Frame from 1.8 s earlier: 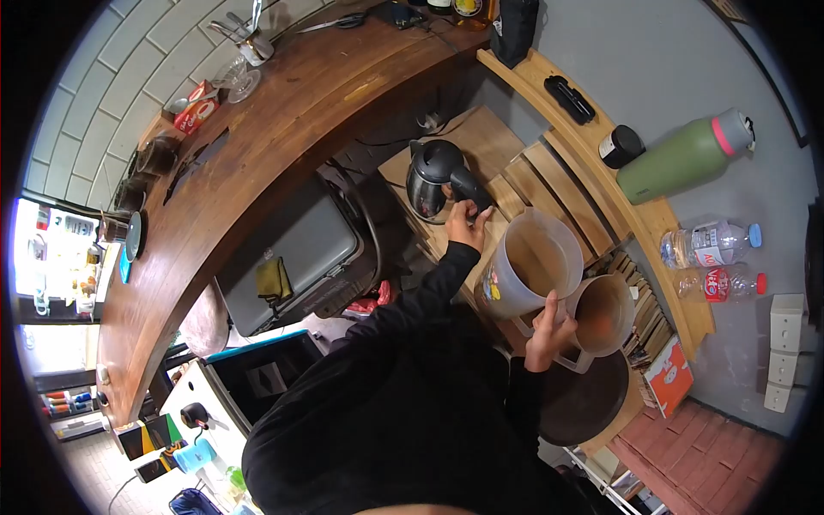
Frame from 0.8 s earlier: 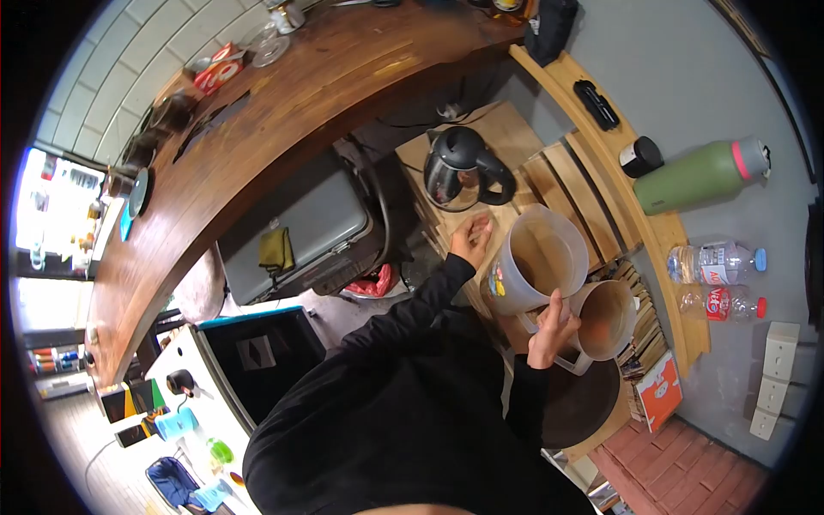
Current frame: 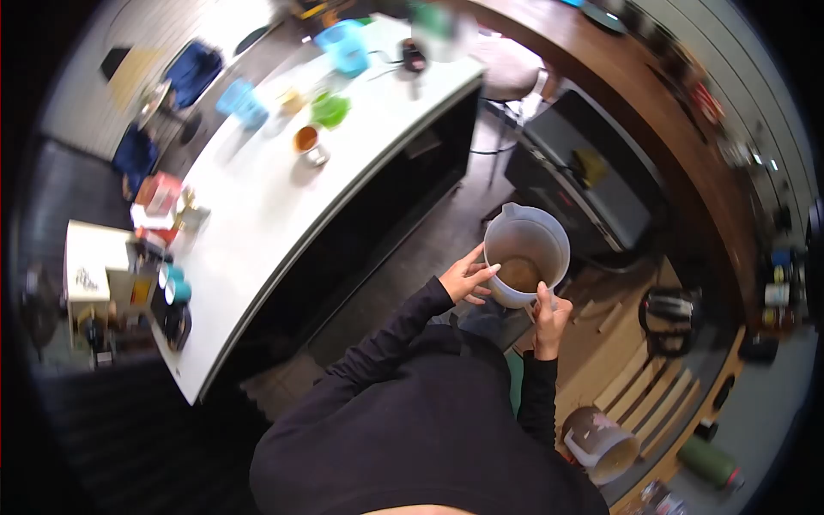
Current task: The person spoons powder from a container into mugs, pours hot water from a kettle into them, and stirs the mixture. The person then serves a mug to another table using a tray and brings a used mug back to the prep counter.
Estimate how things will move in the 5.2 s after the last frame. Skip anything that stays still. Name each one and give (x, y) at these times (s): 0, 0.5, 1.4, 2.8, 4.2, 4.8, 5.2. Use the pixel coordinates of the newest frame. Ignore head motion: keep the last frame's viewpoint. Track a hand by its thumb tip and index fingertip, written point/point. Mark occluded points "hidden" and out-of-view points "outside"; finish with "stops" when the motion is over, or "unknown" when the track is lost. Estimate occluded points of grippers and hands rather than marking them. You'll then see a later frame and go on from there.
translucent plastic pitcher: (525, 254) (401, 256) (386, 227) hidden hidden hidden hidden
left hand: (495, 267)/(487, 245) (384, 278)/(372, 262) (390, 244)/(385, 238) (451, 237)/(452, 236) (273, 129)/(274, 126) (320, 141)/(286, 128) (323, 134)/(293, 122)
right hand: (542, 285)/(539, 311) (422, 274)/(427, 289) (451, 276)/(452, 278) (471, 237)/(465, 242) (268, 23)/(262, 34) (350, 102)/(352, 106) (370, 82)/(372, 66)

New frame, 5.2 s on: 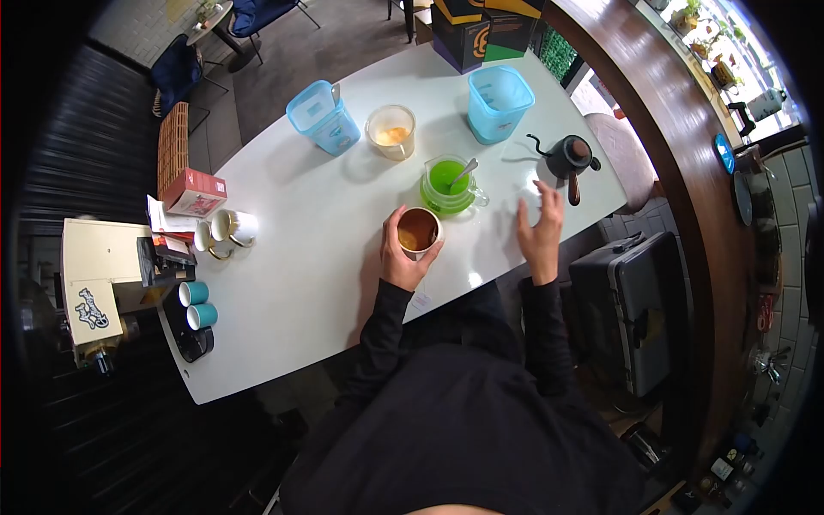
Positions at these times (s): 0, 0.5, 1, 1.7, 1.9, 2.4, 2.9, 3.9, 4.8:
white mug with gold handle: (209, 237) (209, 237) (209, 237) (209, 237) (208, 238) (211, 240) (216, 245) (282, 230) (316, 210)
white mug with gold handle: (234, 228) (234, 228) (234, 228) (234, 228) (229, 225) (233, 225) (238, 223) (316, 219) (356, 208)
left hand: (440, 243)/(404, 207) (440, 240)/(405, 203) (411, 248)/(366, 212) (244, 245)/(192, 268) (241, 238)/(192, 256) (242, 240)/(201, 242) (241, 244)/(210, 241) (314, 250)/(286, 228) (346, 242)/(314, 214)
right hand: (524, 202)/(535, 180) (544, 193)/(545, 183) (491, 195)/(490, 179) (444, 180)/(443, 180) (446, 180)/(444, 177) (471, 184)/(470, 180) (480, 190)/(478, 187) (473, 196)/(475, 192) (380, 113)/(383, 94)

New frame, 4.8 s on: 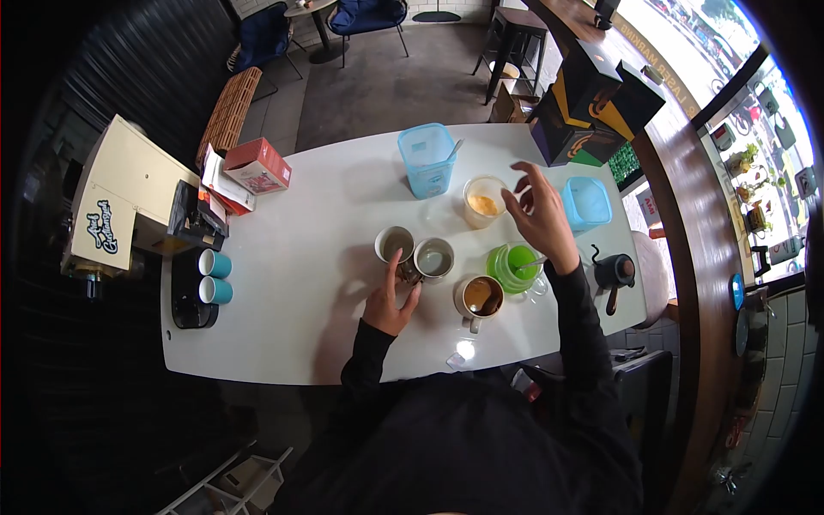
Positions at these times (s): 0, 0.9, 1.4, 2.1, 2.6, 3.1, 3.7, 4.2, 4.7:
blue container of pink powder: (426, 160) (429, 161) (433, 184) (434, 188) (428, 183) (427, 163) stops
blue container of blue powder: (585, 205) (585, 205) (585, 205) (585, 205) (585, 205) (585, 205) (585, 205) (572, 224) (572, 225)
long metal spoon: (453, 152) (435, 169) (444, 179) (603, 183) (609, 219) (588, 229) (579, 247) (586, 246) (577, 233)
left hand: (417, 289)/(398, 251) (435, 187)/(409, 123) (433, 214)/(419, 158) (434, 215)/(423, 160) (434, 210)/(419, 155) (436, 188)/(411, 129) (537, 242)/(584, 194) (549, 244)/(580, 195) (552, 246)/(581, 197)
right hand: (508, 191)/(516, 174) (438, 171)/(436, 166) (458, 183)/(453, 177) (653, 210)/(634, 200) (634, 229)/(623, 225) (613, 240)/(601, 236) (600, 258)/(590, 254) (592, 252)/(591, 250) (581, 236)/(579, 241)

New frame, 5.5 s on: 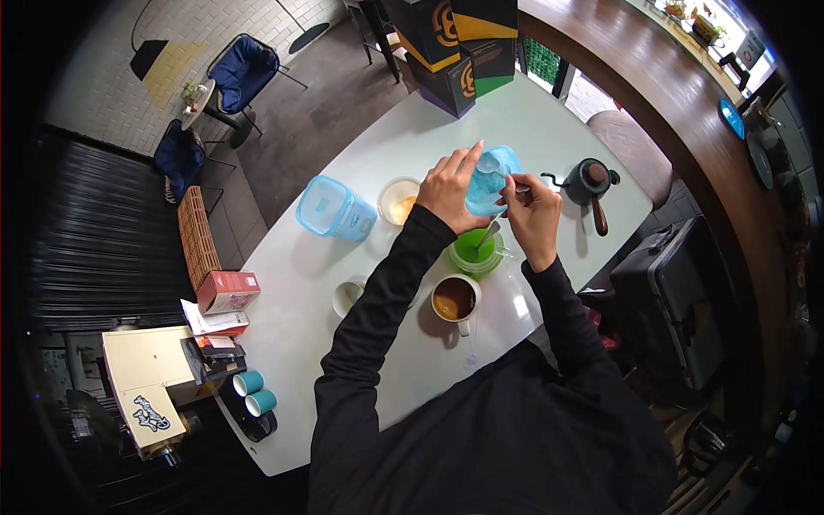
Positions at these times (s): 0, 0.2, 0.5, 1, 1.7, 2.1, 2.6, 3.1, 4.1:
blue container of blue powder: (492, 182) (489, 182) (484, 184) (478, 184) (457, 204) (341, 294) (237, 385) (279, 386) (297, 387)
long metal spoon: (502, 178) (501, 174) (498, 173) (516, 174) (552, 193) (566, 239) (441, 284) (405, 291) (340, 361)
left hand: (490, 212)/(480, 143) (491, 211)/(479, 139) (488, 211)/(473, 138) (489, 208)/(465, 134) (481, 206)/(452, 143) (416, 243)/(342, 172) (263, 396)/(200, 367) (326, 375)/(275, 368) (360, 362)/(308, 358)
right hand: (507, 181)/(505, 182) (507, 175)/(504, 176) (504, 174)/(503, 175) (551, 179)/(540, 180) (624, 210)/(603, 204) (672, 263)/(643, 255) (514, 263)/(497, 270) (442, 285)/(435, 287) (353, 359)/(354, 359)

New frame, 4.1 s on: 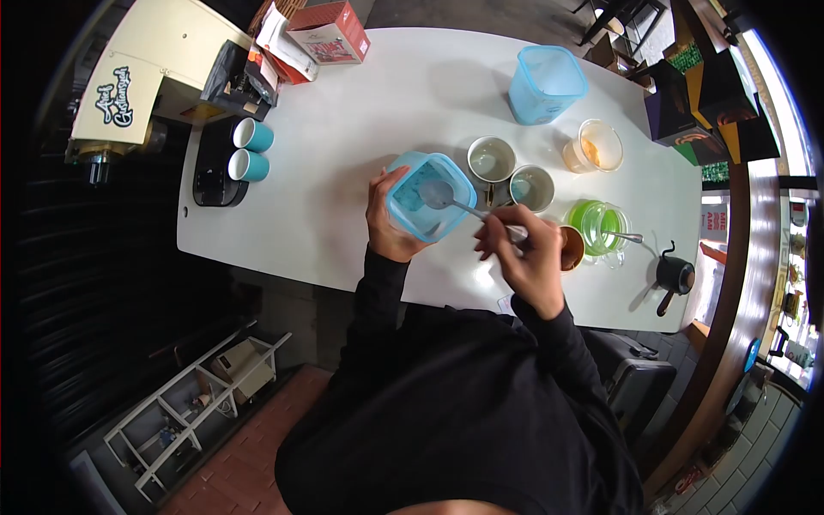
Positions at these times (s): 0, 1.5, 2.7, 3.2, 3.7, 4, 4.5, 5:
blue container of blue powder: (427, 198) (431, 178) (418, 174) (418, 172) (417, 173) (418, 173) (416, 166) (429, 161)
long metal spoon: (469, 210) (470, 180) (555, 181) (556, 180) (568, 177) (573, 175) (574, 167) (544, 165)
left hand: (440, 219)/(406, 169) (452, 209)/(411, 151) (441, 197)/(392, 155) (443, 198)/(393, 154) (443, 197)/(394, 154) (443, 196)/(392, 153) (442, 190)/(391, 147) (454, 185)/(405, 141)
right hand: (489, 222)/(487, 223) (497, 190)/(485, 189) (592, 211)/(581, 202) (587, 219)/(579, 208) (605, 218)/(595, 209) (618, 219)/(606, 210) (634, 208)/(617, 204) (618, 196)/(598, 197)

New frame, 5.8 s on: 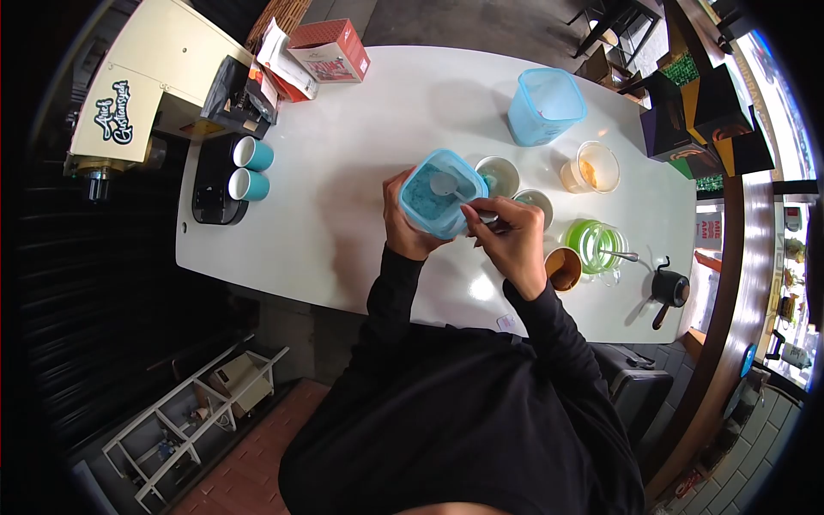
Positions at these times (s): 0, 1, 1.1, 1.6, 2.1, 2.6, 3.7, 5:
long metal spoon: (463, 197) (452, 189) (453, 188) (487, 202) (546, 206) (565, 202) (562, 186) (456, 194)
right hand: (466, 212)/(471, 208) (458, 202)/(461, 194) (459, 202)/(461, 195) (527, 218)/(515, 210) (602, 237)/(587, 228) (609, 236)/(598, 226) (607, 218)/(598, 214) (585, 262)/(573, 249)

